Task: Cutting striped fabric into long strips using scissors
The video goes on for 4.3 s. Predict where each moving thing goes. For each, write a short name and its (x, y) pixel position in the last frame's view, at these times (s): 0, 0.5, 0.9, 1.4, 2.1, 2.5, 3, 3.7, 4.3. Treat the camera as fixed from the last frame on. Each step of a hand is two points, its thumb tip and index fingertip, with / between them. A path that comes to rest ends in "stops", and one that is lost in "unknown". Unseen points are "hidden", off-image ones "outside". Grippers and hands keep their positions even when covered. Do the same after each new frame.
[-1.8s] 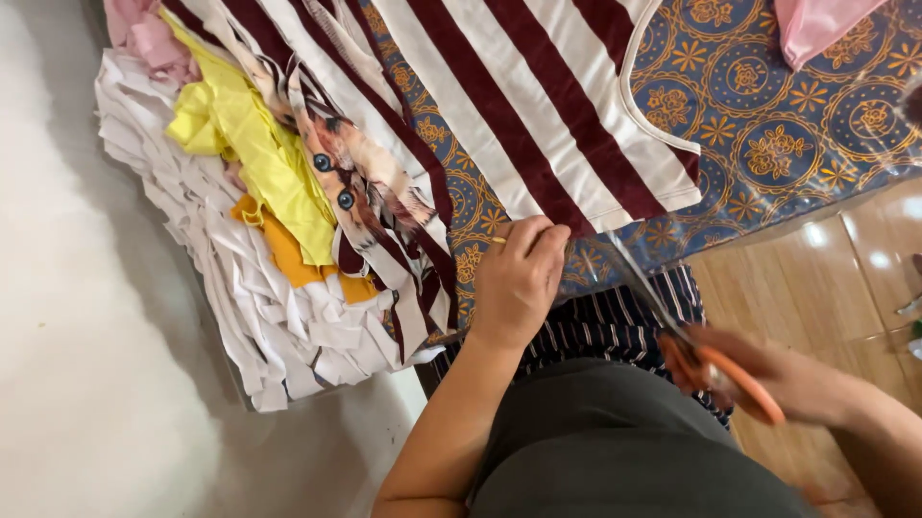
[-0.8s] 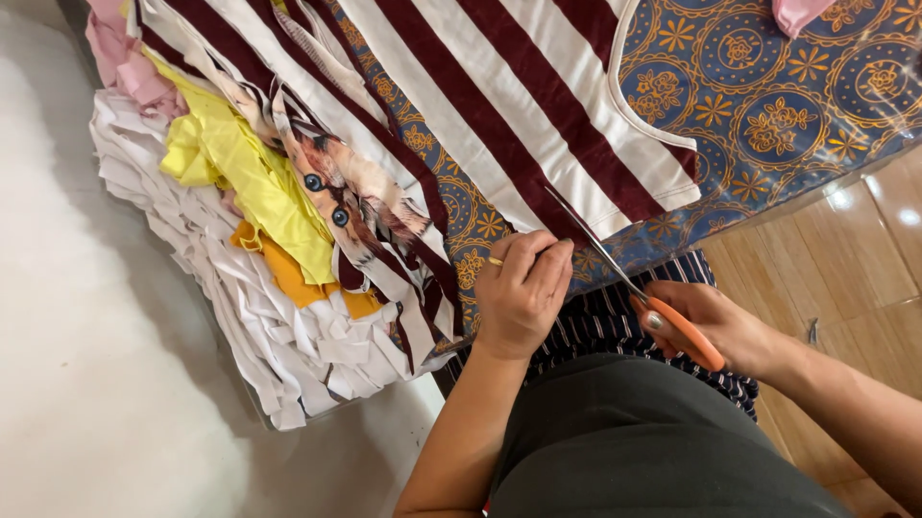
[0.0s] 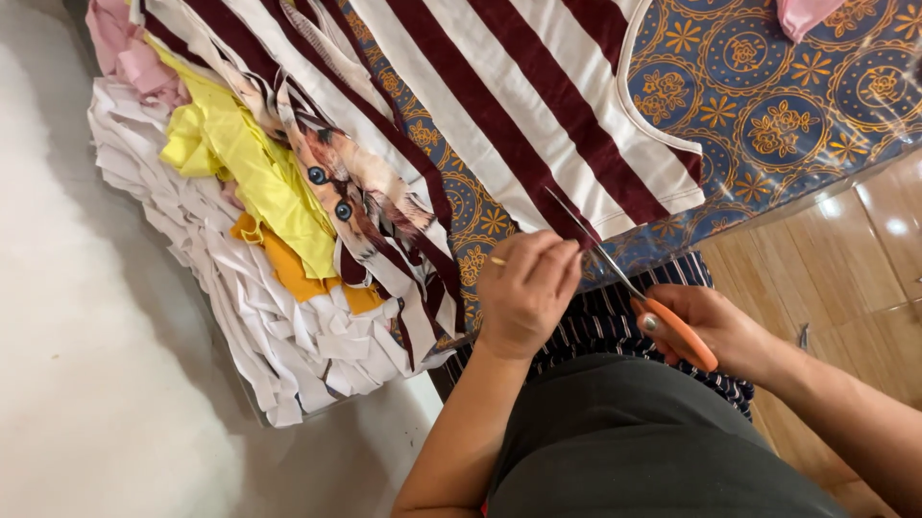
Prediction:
orange-handled scissors: (637, 295) (651, 291) (656, 281) (665, 287) (621, 205) (600, 201) (598, 205) (590, 214) (591, 212)
maroon and white striped garment: (530, 101) (511, 107) (518, 102) (505, 112) (456, 111) (442, 122) (435, 121) (420, 135) (410, 135)
left hand: (575, 248)/(569, 240) (518, 239)/(471, 205) (550, 224)/(489, 178) (538, 257)/(493, 212) (498, 263)/(446, 231) (489, 264)/(451, 248) (491, 267)/(434, 244) (490, 274)/(430, 250) (492, 271)/(400, 257)
right hand: (643, 325)/(646, 333) (682, 302)/(698, 346) (685, 291)/(679, 334) (703, 314)/(700, 329) (651, 223)/(665, 225) (642, 227)/(648, 216) (636, 231)/(643, 218) (628, 236)/(640, 228) (640, 230)/(636, 232)

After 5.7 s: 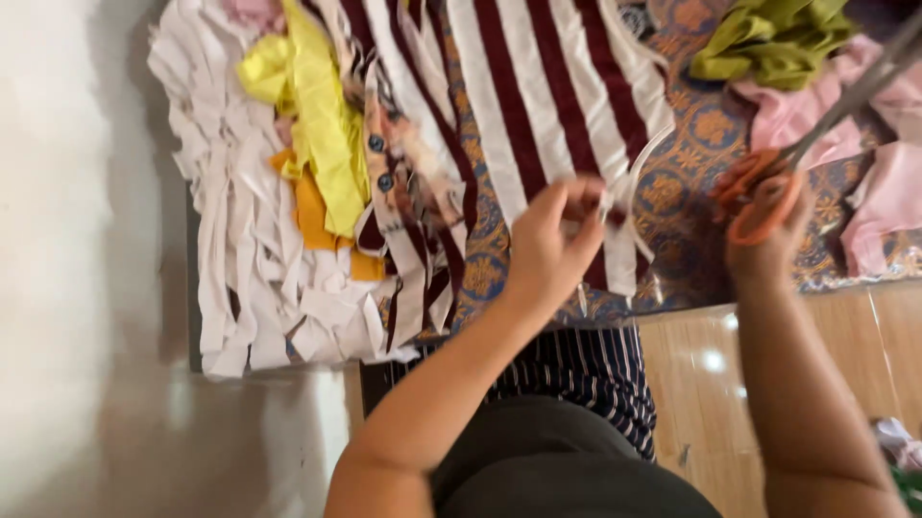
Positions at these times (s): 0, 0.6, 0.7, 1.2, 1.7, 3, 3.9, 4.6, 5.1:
orange-handled scissors: (800, 148) (787, 160) (770, 165) (678, 208) (636, 368) (601, 299) (601, 264) (597, 256) (595, 253)
maroon and white striped garment: (562, 115) (559, 128) (559, 128) (566, 140) (569, 151) (574, 143) (579, 141) stops
left hand: (606, 218)/(609, 189) (542, 185)/(544, 160) (497, 240)/(499, 222) (533, 272)/(546, 243) (544, 248)/(544, 241) (563, 259)/(573, 262) (579, 265)/(587, 267) stops
right hand: (772, 171)/(748, 166) (749, 189)/(739, 171) (734, 205)/(724, 188) (665, 255)/(638, 262) (660, 390)/(652, 421) (615, 312)/(608, 351) (623, 272)/(601, 320) (608, 268)/(601, 313) (607, 268)/(606, 301)

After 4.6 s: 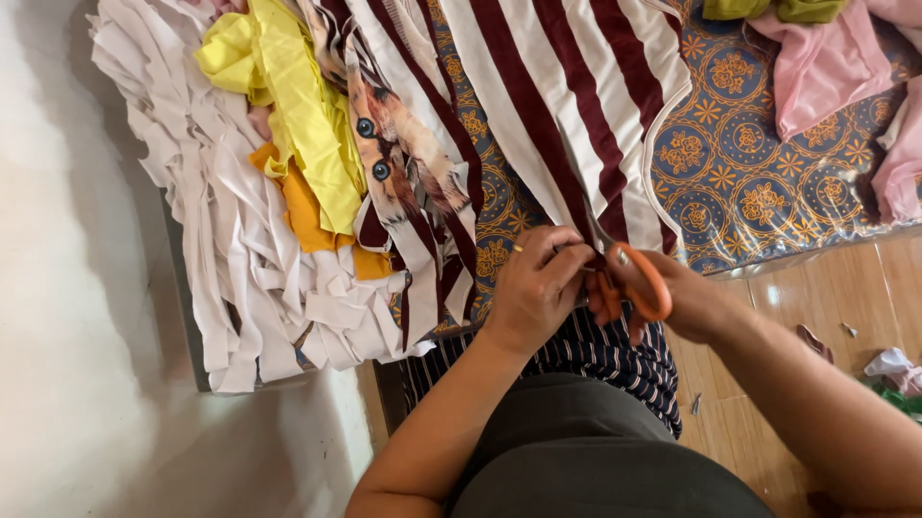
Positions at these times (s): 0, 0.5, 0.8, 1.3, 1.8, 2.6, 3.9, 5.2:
orange-handled scissors: (599, 235) (597, 230) (597, 212) (596, 223) (586, 201) (587, 190) (605, 191) (577, 187)
maroon and white striped garment: (573, 104) (570, 103) (569, 100) (562, 99) (561, 91) (558, 86) (581, 65) (567, 65)
left hand: (586, 252)/(593, 250) (585, 256)/(595, 256) (586, 257)/(594, 257) (584, 257)/(595, 260) (587, 260)/(595, 262) (589, 265)/(593, 268) (542, 127)/(486, 113) (530, 148)/(534, 143)
right hand: (612, 249)/(607, 295) (611, 247)/(612, 281) (612, 228)/(604, 267) (613, 235)/(614, 270) (598, 209)/(609, 246) (600, 199)/(605, 235) (631, 198)/(604, 246) (580, 197)/(566, 240)

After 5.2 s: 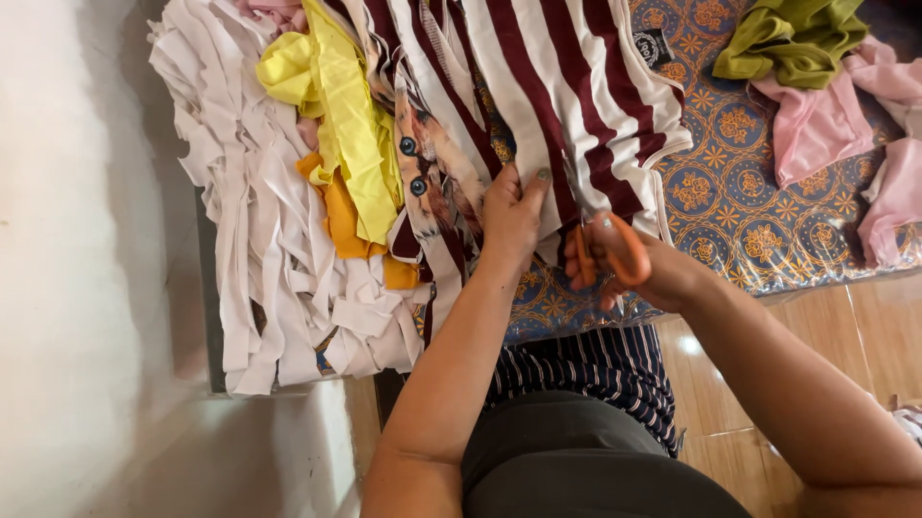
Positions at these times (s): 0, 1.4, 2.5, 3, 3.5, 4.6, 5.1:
orange-handled scissors: (586, 209) (577, 214) (588, 207) (599, 204) (609, 201) (628, 176) (628, 192)
maroon and white striped garment: (576, 104) (572, 103) (570, 109) (566, 98) (564, 86) (555, 97) (552, 99)
left hand: (541, 173)/(543, 169) (533, 183)/(546, 171) (546, 194)/(548, 204) (535, 112)/(488, 107) (563, 159)/(561, 159) (581, 169)/(567, 151) (549, 153)/(549, 137)
right hand: (590, 217)/(572, 258) (593, 224)/(569, 264) (599, 216)/(590, 252) (616, 214)/(596, 252) (626, 212)/(609, 248) (642, 199)/(651, 220) (649, 210)/(647, 242)

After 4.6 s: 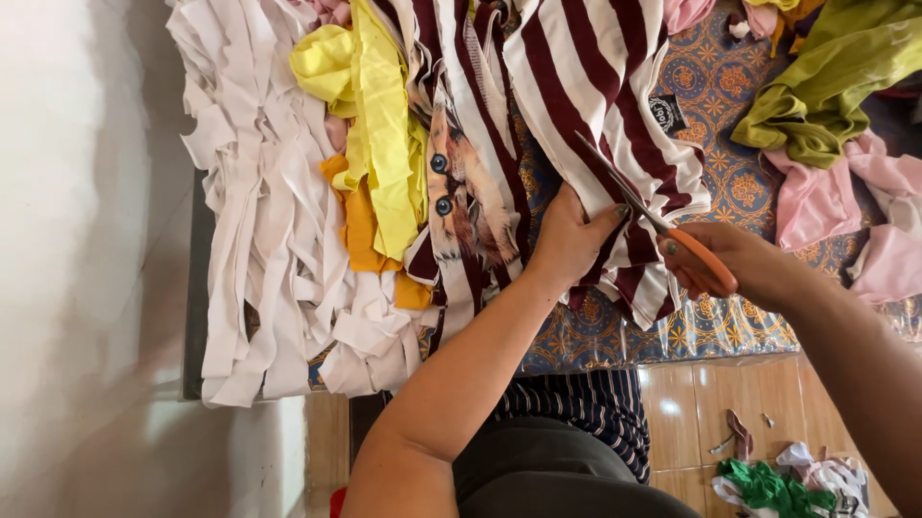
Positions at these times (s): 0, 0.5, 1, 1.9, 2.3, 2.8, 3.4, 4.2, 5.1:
orange-handled scissors: (658, 224) (659, 241) (642, 224) (654, 229) (654, 238) (652, 230) (647, 219) (639, 222) (657, 231)
left hand: (622, 212)/(606, 191) (588, 190)/(587, 174) (594, 189)/(595, 180) (617, 196)/(618, 180) (597, 173)/(588, 166) (605, 182)/(602, 171) (619, 197)/(614, 186) (605, 178)/(599, 172) (598, 165)/(593, 160)
right hand: (671, 250)/(674, 271) (680, 263)/(670, 292) (658, 234)/(637, 270) (671, 241)/(646, 270) (664, 257)/(658, 281) (673, 244)/(647, 280) (670, 231)/(640, 263) (659, 239)/(628, 271) (675, 251)/(664, 278)

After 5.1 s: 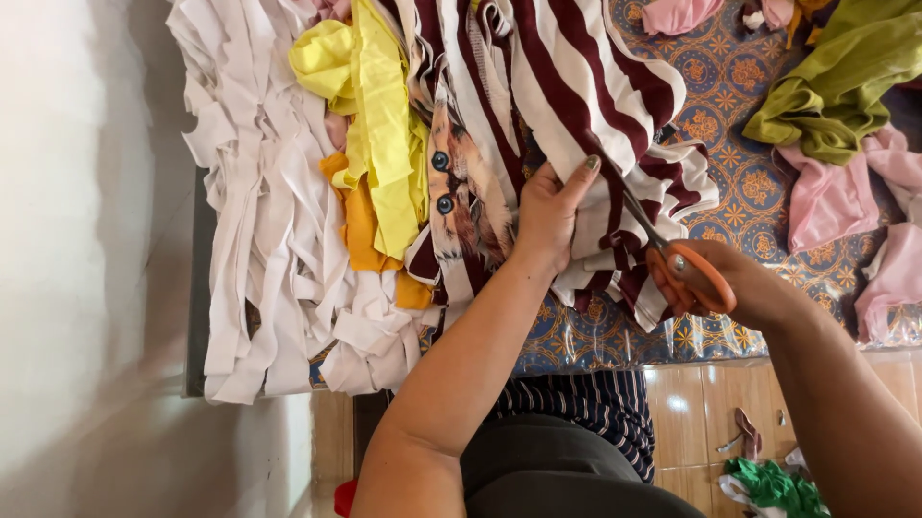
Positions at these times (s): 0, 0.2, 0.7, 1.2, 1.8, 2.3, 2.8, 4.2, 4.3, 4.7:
orange-handled scissors: (655, 239) (648, 234) (641, 248) (646, 238) (641, 243) (643, 244) (642, 232) (642, 237) (643, 240) (640, 218)
maroon and white striped garment: (612, 147) (611, 147) (602, 147) (604, 150) (611, 152) (613, 153) (613, 149) (596, 161) stops
left hand: (597, 172)/(592, 168) (590, 174)/(587, 166) (578, 172)/(574, 162) (590, 180)/(584, 179) (595, 183)/(591, 172) (597, 175)/(589, 165) (610, 193)/(602, 182) (571, 169)/(565, 154) (574, 171)/(567, 157) (589, 180)/(582, 168)
right hand: (673, 259)/(663, 285) (673, 261)/(656, 288) (655, 281)/(642, 292) (675, 253)/(631, 292) (657, 267)/(636, 290) (647, 264)/(639, 288) (661, 251)/(630, 272) (658, 257)/(645, 278) (658, 263)/(652, 285) (659, 237)/(641, 260)

